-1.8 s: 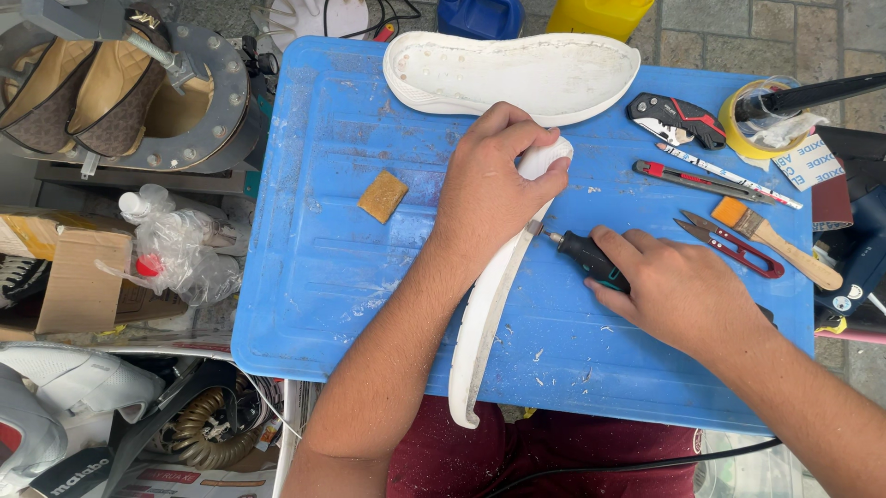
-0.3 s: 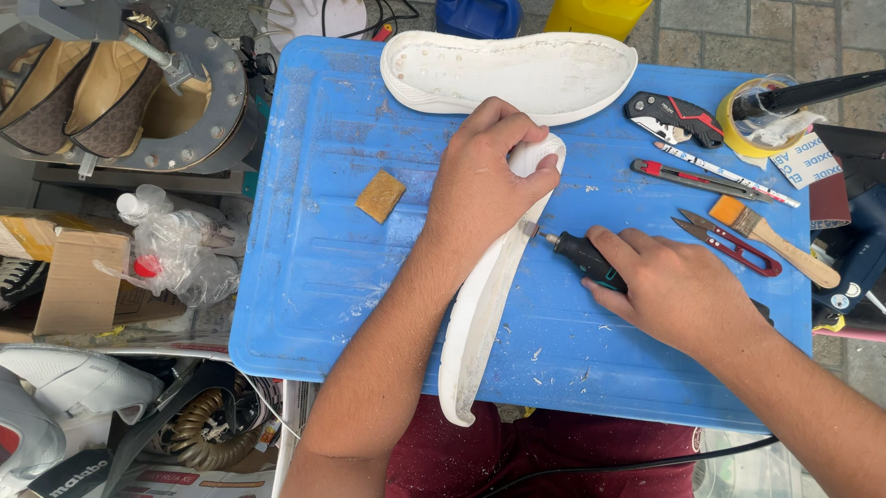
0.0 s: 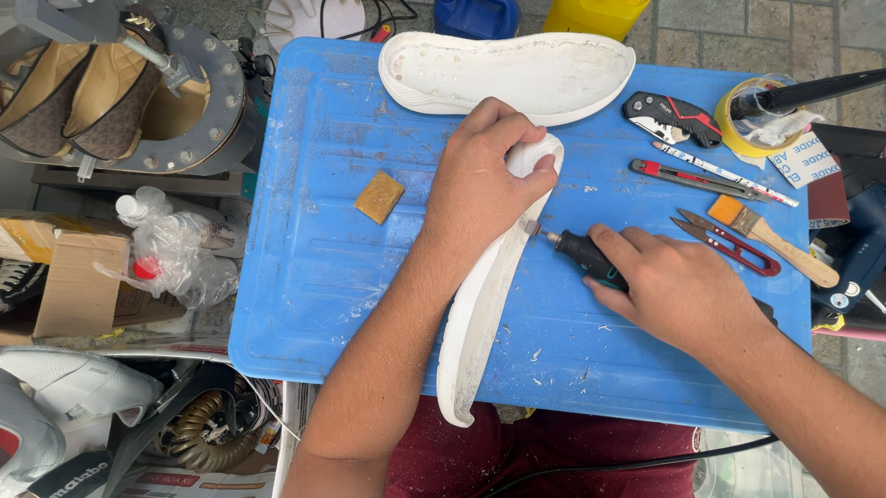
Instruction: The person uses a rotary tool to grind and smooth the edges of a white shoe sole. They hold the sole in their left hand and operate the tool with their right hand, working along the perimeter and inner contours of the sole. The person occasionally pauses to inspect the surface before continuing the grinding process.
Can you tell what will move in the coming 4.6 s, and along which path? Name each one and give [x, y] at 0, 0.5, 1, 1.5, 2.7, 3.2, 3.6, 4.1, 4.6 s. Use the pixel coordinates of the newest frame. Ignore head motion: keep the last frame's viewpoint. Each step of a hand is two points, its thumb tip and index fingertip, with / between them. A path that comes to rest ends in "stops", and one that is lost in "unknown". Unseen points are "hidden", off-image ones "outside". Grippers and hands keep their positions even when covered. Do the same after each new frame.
teal and black Makita rotary tool: [612, 270] [605, 284] [610, 270] [607, 280] [604, 280] [600, 287] [608, 276] stops
right hand: [593, 287]/[600, 234] [586, 300]/[584, 242] [594, 287]/[596, 233] [591, 297]/[587, 241] [589, 299]/[583, 242] [583, 305]/[579, 248] [591, 294]/[589, 237] stops

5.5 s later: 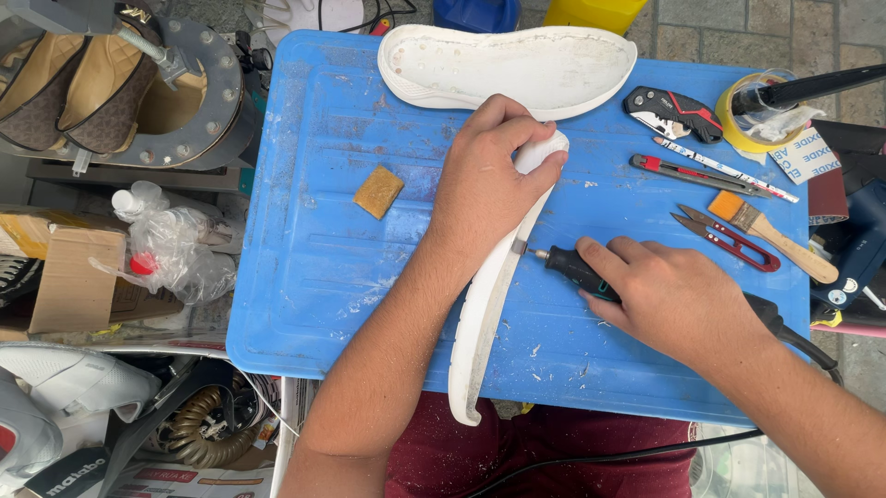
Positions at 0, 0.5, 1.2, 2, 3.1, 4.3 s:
white shoe sole: [493, 277] [491, 276] [489, 276] [486, 276] [521, 289] [510, 278]
teal and black Makita rotary tool: [602, 284] [603, 278] [602, 281] [601, 293] [670, 240] [665, 243]
left hand: [562, 160]/[550, 134] [562, 158]/[550, 132] [559, 158]/[548, 131] [554, 162]/[542, 136] [551, 196]/[556, 168] [479, 395]/[406, 253]
right hand: [592, 304]/[585, 246] [587, 297]/[588, 242] [586, 300]/[585, 246] [583, 309]/[582, 251] [673, 205]/[646, 175] [671, 204]/[647, 178]

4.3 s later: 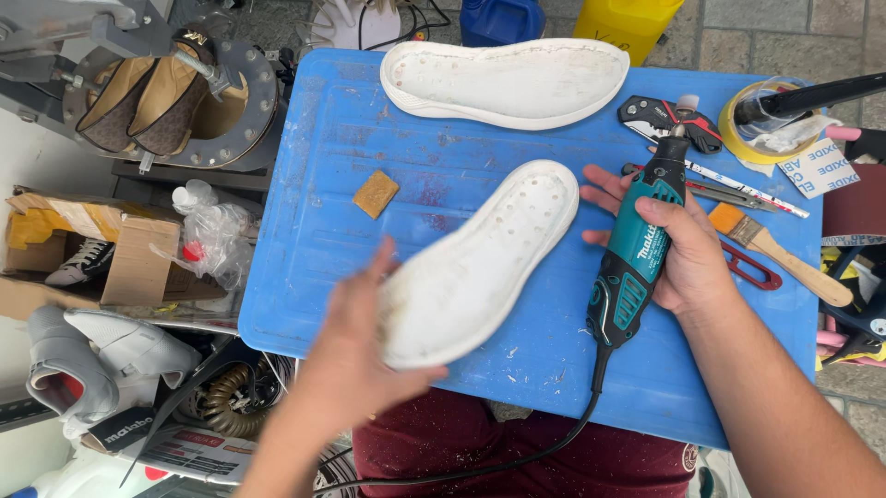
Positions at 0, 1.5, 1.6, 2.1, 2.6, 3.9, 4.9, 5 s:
white shoe sole: [478, 270] [517, 100] [525, 104] [545, 108] [528, 113] [508, 134] [540, 183] [540, 183]
teal and black Makita rotary tool: [640, 242] [665, 249] [653, 256] [639, 253] [626, 273] [683, 249] [667, 245] [671, 240]
left hand: [442, 377]/[381, 242] [511, 169]/[495, 160] [515, 173]/[493, 171] [524, 183]/[500, 180] [514, 182]/[500, 177] [539, 178]/[523, 148] [549, 192]/[531, 176] [550, 192]/[531, 176]
right hand: [641, 202]/[626, 177] [633, 269]/[646, 212] [617, 277]/[631, 213] [613, 271]/[624, 215] [604, 291]/[612, 240] [651, 266]/[689, 217] [642, 267]/[668, 221] [645, 256]/[679, 215]

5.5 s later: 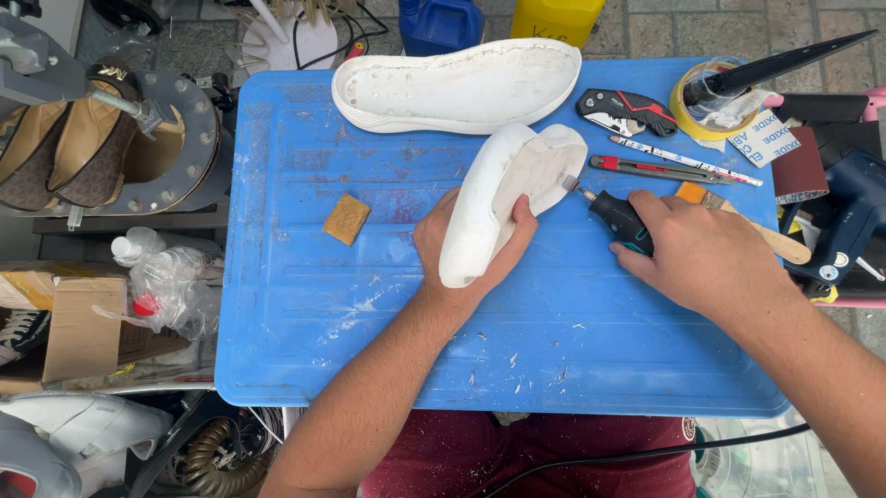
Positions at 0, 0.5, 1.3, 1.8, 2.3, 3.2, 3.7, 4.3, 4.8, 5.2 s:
white shoe sole: [512, 191] [494, 188] [485, 258] [513, 276] [487, 277] [473, 307] stops
teal and black Makita rotary tool: [638, 234] [637, 244] [653, 244] [653, 254] [656, 261] [635, 234] [629, 238] [624, 250] [620, 250] [621, 266]
left hand: [525, 201]/[502, 185] [523, 199]/[497, 167] [483, 288]/[480, 239] [511, 255]/[536, 226] [509, 229]/[479, 215] [509, 246]/[492, 251] stops
right hand: [619, 253]/[646, 212] [605, 271]/[622, 217] [630, 221]/[600, 168] [636, 222]/[597, 168] [631, 237]/[612, 213] [607, 254]/[628, 206] [603, 262]/[616, 211] [599, 275]/[610, 226] [591, 272]/[618, 235] [590, 295]/[604, 253]

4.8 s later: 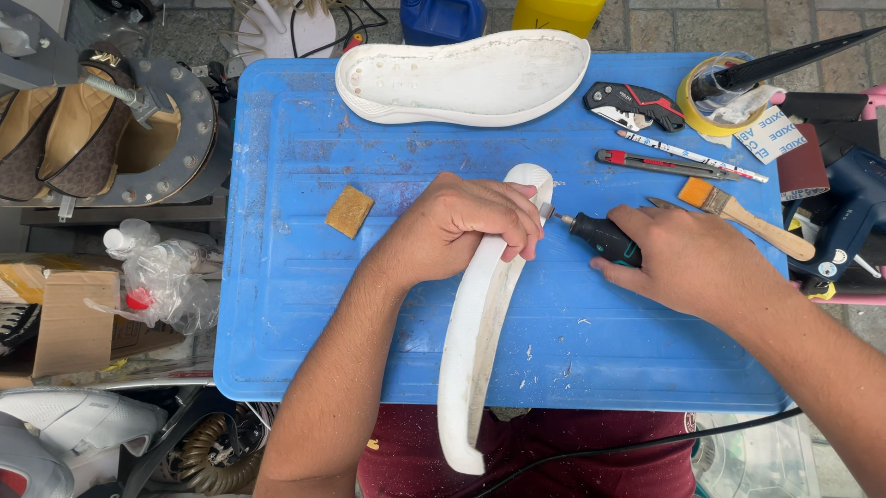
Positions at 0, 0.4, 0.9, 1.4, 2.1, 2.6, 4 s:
white shoe sole: [482, 308] [481, 308] [471, 304] [469, 304] [448, 309] [482, 315] [512, 330]
teal and black Makita rotary tool: [626, 249] [626, 264] [637, 228] [634, 237] [677, 261] [628, 267] [614, 289]
left hand: [516, 243]/[506, 250] [513, 244]/[506, 252] [516, 245]/[498, 249] [516, 245]/[498, 249] [451, 243]/[464, 263] [533, 209]/[543, 176] [573, 252]/[589, 220]
right hand: [596, 270]/[623, 234] [596, 293]/[609, 251] [612, 254]/[625, 201] [605, 264]/[611, 216] [646, 234]/[633, 214] [620, 234]/[598, 211] [610, 273]/[584, 229]

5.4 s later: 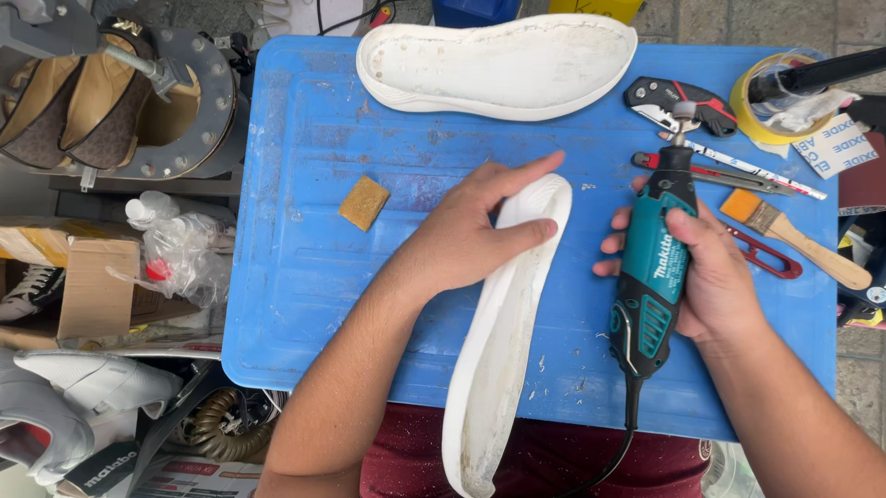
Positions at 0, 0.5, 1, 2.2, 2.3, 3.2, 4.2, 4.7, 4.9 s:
white shoe sole: [504, 325] [495, 274] [457, 280] [464, 282] stops
teal and black Makita rotary tool: [655, 263] [662, 262] [626, 280] [582, 294] stops
left hand: [549, 227]/[559, 158] [533, 170]/[506, 103] [530, 181]/[525, 124] stops
right hand: [675, 213]/[639, 187] [693, 207]/[639, 193] [582, 306]/[594, 236] [551, 312]/[558, 252] [555, 308]/[562, 248] [562, 312]/[566, 249] stops

